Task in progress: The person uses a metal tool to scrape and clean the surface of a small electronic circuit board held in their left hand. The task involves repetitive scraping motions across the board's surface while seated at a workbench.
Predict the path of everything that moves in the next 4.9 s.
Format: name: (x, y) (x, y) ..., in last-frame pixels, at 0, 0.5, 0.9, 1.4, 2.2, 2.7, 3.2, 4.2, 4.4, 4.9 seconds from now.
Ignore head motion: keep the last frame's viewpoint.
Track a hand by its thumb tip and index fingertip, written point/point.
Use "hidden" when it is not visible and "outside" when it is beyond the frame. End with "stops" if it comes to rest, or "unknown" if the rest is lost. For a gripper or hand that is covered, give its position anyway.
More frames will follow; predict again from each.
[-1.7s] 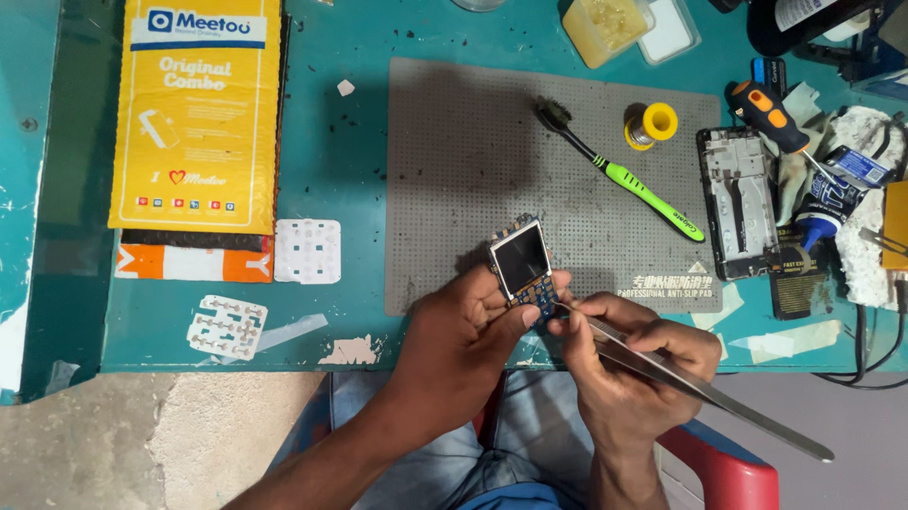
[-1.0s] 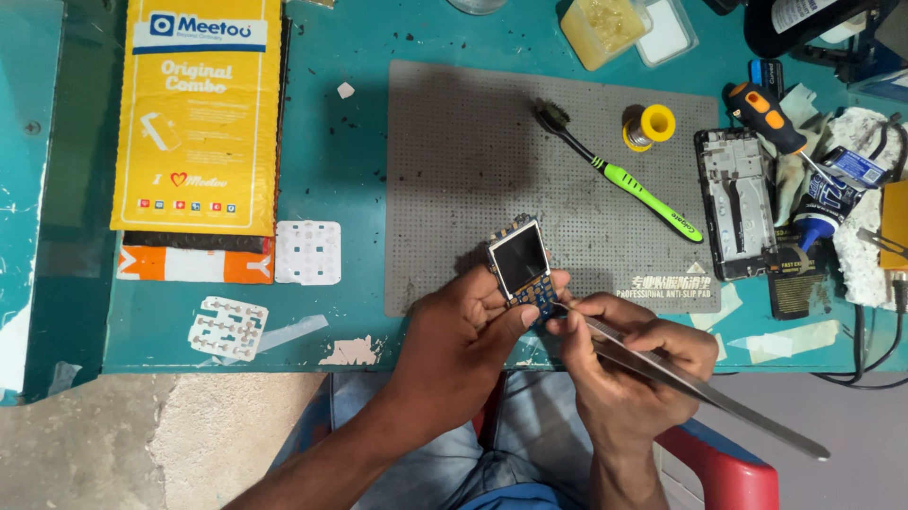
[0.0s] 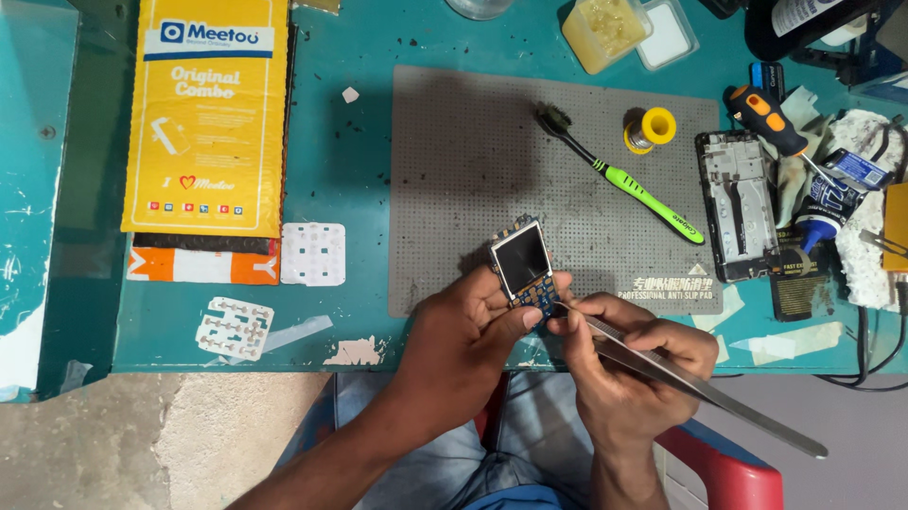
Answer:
small circuit board with screen: (528, 272) (527, 272) (524, 270) (525, 270) (521, 265) (516, 258) (517, 254) (524, 260) stops
long metal tweezers: (687, 377) (688, 378) (689, 375) (691, 376) (708, 372) (693, 375) (676, 387) (645, 414) (643, 414) (648, 408)
left hand: (536, 310)/(557, 274) (535, 310)/(554, 276) (535, 310)/(553, 273) (536, 310)/(554, 273) (528, 306)/(542, 276) (513, 287)/(532, 254) (516, 288)/(535, 251) (515, 292)/(543, 266) (522, 294)/(550, 265) (525, 297)/(553, 263)
right hand: (573, 318)/(643, 326) (576, 315)/(646, 328) (575, 316)/(643, 326) (575, 316)/(646, 327) (595, 315)/(663, 331) (591, 332)/(655, 335) (573, 343)/(626, 340) (562, 345)/(601, 356) stops

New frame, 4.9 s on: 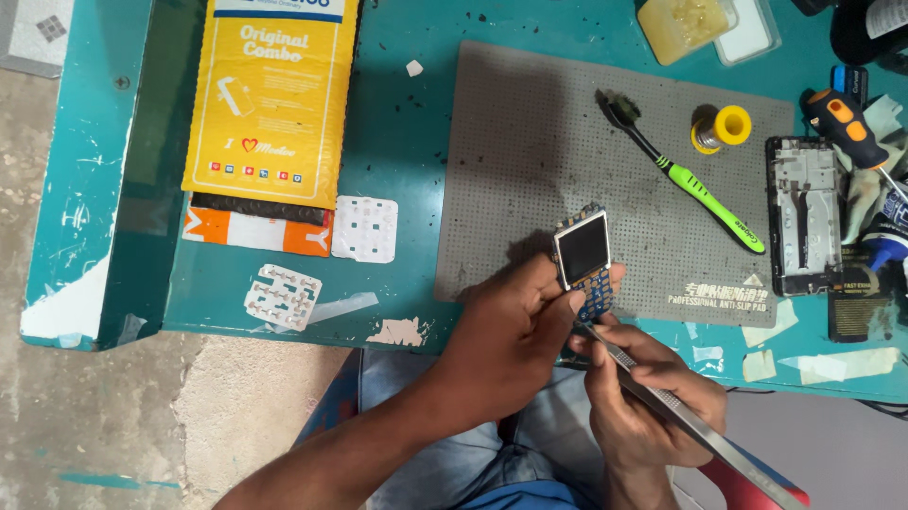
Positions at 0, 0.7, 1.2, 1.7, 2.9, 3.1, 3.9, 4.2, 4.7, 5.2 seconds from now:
right hand: (603, 349)/(656, 363) (597, 339)/(645, 352) stops

